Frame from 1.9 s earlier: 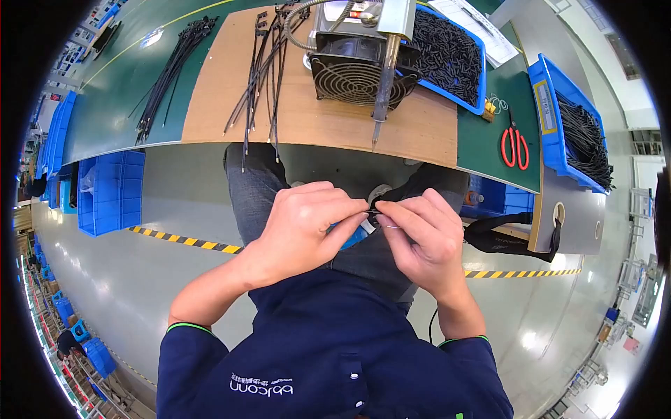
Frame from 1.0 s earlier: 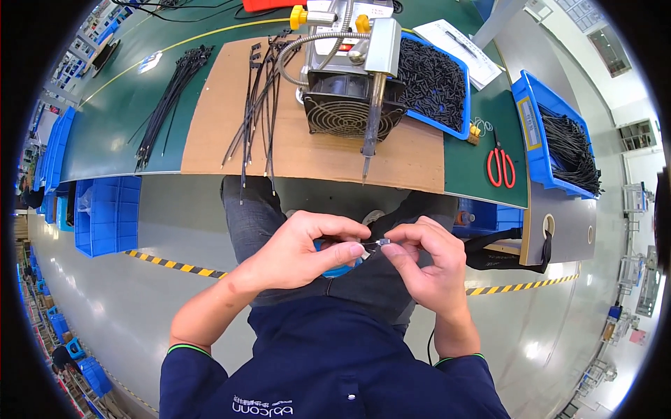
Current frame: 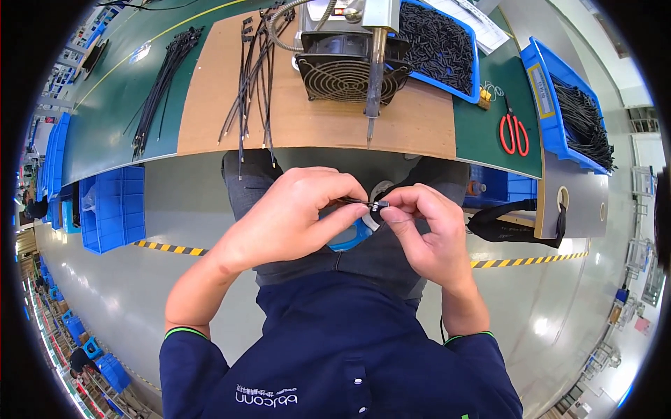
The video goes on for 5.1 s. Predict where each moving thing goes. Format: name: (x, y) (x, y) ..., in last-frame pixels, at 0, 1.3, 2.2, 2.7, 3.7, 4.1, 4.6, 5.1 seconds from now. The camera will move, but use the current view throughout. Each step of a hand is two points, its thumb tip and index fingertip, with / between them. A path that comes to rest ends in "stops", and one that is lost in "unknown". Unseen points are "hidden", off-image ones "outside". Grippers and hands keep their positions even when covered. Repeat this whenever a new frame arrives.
black cable with small connector: (364, 204) (349, 169) (352, 169) (354, 160) (353, 150) (351, 148) (353, 148) (350, 157)
thin silver solder wire: hidden (395, 165) (390, 171) (371, 175) (377, 160) (375, 157) (373, 156) (371, 166)
left hand: (357, 211)/(356, 204) (349, 179)/(352, 175) (351, 177)/(355, 175) (352, 168)/(354, 163) (352, 160)/(352, 155) (351, 156)/(352, 151) (350, 157)/(352, 150) (350, 164)/(351, 158)
right hand: (382, 212)/(387, 203) (401, 183)/(398, 172) (391, 184)/(395, 175) (376, 185)/(384, 182) (378, 168)/(387, 166) (377, 165)/(385, 164) (375, 164)/(384, 160) (376, 173)/(384, 172)

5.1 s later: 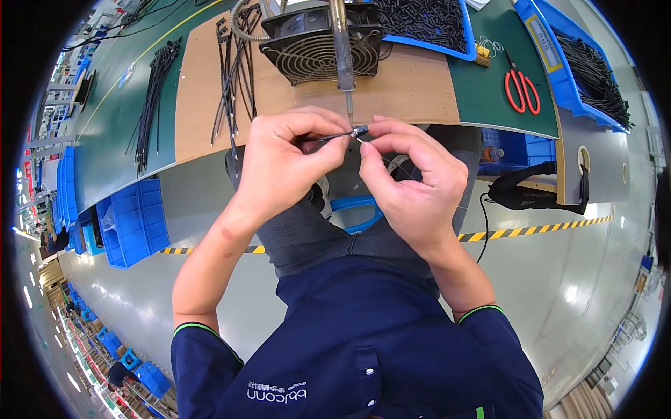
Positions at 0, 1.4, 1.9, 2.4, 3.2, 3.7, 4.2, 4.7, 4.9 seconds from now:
black cable with small connector: hidden hidden hidden hidden (182, 42) (245, 144) (344, 202) (347, 206) (341, 206)
thin silver solder wire: (361, 141) hidden hidden hidden hidden hidden hidden (385, 197) (385, 197)
left hand: (340, 143)/(341, 136) (206, 136)/(207, 141) (183, 58)/(182, 54) (258, 28)/(248, 36) (177, 52)/(182, 57) (231, 154)/(242, 156) (332, 208)/(338, 207) (339, 214)/(342, 213) (335, 215)/(342, 201)
right hand: (368, 148)/(376, 146) (345, 179)/(353, 165) (356, 185)/(365, 175) (351, 190)/(359, 181) (449, 51)/(446, 50) (439, 22)/(441, 24) (361, 197)/(364, 187) (360, 205)/(364, 194) (357, 210)/(360, 195)

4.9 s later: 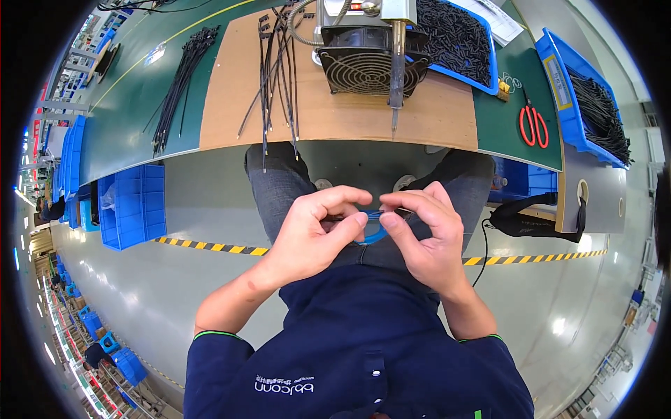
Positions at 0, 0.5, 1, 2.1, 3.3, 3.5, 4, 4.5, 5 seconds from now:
black cable with small connector: (368, 213) (376, 207) (374, 208) (365, 176) (377, 143) (376, 140) (377, 139) (376, 138) (373, 155)
thin silver solder wire: (410, 210) (411, 210) (412, 211) (431, 173) (401, 155) (401, 154) (401, 152) (397, 150) (395, 168)
left hand: (361, 221)/(367, 208) (364, 216)/(365, 200) (367, 214)/(363, 208) (368, 183)/(370, 184) (375, 151)/(373, 149) (375, 149)/(374, 147) (373, 147)/(372, 144) (373, 145)/(373, 142) (374, 161)/(373, 159)
right hand: (383, 219)/(388, 204) (392, 217)/(395, 202) (390, 212)/(394, 200) (429, 196)/(419, 187) (402, 165)/(409, 163) (403, 163)/(410, 162) (403, 161)/(409, 161) (400, 159)/(408, 158) (398, 177)/(405, 174)

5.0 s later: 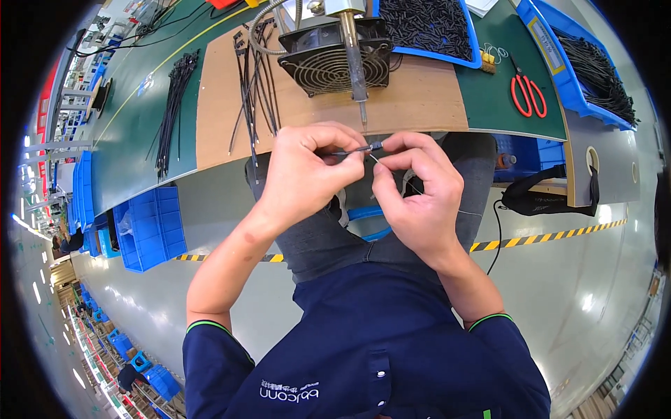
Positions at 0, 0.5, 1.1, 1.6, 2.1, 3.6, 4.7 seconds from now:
black cable with small connector: (352, 151) (354, 177) (281, 175) hidden hidden hidden hidden
black cable with small connector: hidden hidden hidden hidden hidden (337, 182) (352, 207)
thin silver solder wire: (375, 160) hidden hidden hidden hidden hidden (390, 202)
left hand: (354, 157)/(354, 154) (353, 185)/(357, 185) (263, 179)/(266, 179) (195, 71)/(189, 71) (270, 40)/(265, 44) (330, 193)/(335, 194) (354, 213)/(356, 215)
right hand: (380, 169)/(386, 165) (382, 185)/(388, 170) (375, 187)/(383, 179) (381, 188)/(390, 184) (392, 190)/(402, 182) (385, 200)/(381, 191) (379, 209)/(380, 195)

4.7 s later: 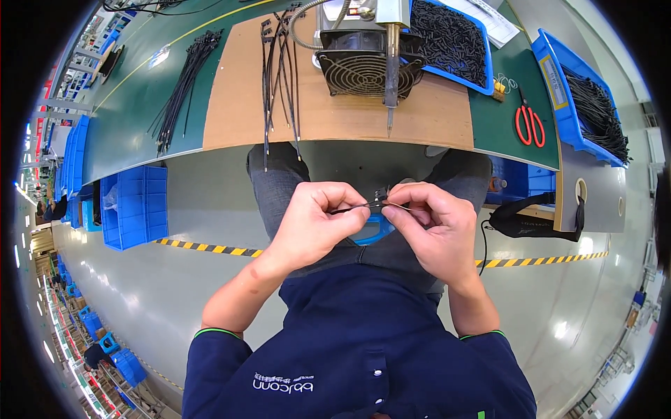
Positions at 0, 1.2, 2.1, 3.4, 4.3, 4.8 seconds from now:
black cable with small connector: (361, 206) (379, 208) (369, 200) (372, 141) stops
thin silver solder wire: (398, 206) hidden (412, 201) (393, 151) (394, 145) (393, 146)
left hand: (362, 212)/(363, 216) (373, 216)/(374, 214) (368, 207)/(373, 209) (370, 147)/(372, 143) (370, 143)/(372, 138) (369, 143)/(372, 137)
right hand: (387, 211)/(391, 198) (392, 213)/(394, 200) (389, 209)/(393, 198) (398, 164)/(402, 161) (396, 154)/(402, 152) (395, 154)/(399, 150)

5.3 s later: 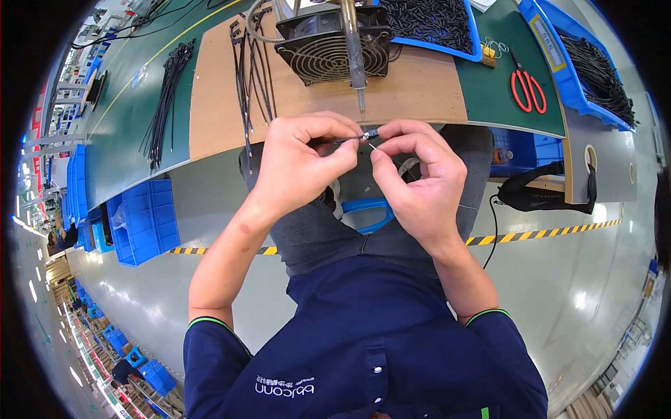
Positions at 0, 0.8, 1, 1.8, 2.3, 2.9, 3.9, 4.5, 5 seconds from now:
black cable with small connector: (350, 138) (364, 168) (339, 176) hidden hidden hidden hidden hidden hidden
black cable with small connector: hidden hidden hidden hidden (217, 63) (260, 138) (350, 192) (346, 198) (362, 197)
thin silver solder wire: (373, 148) (413, 168) (403, 165) hidden hidden hidden (406, 201) (397, 202) (406, 195)
left hand: (347, 146)/(352, 141) (343, 173)/(352, 175) (313, 188)/(318, 197) (227, 37)/(219, 45) (194, 8)/(197, 17) (244, 147)/(253, 151) (344, 205)/(347, 205) (350, 210)/(355, 200) (357, 211)/(363, 199)
right hand: (377, 156)/(383, 153) (381, 172)/(381, 165) (375, 168)/(375, 164) (392, 177)/(394, 174) (430, 138)/(433, 133) (427, 29)/(436, 34) (370, 194)/(373, 183) (365, 202)/(373, 190) (380, 197)/(381, 187)

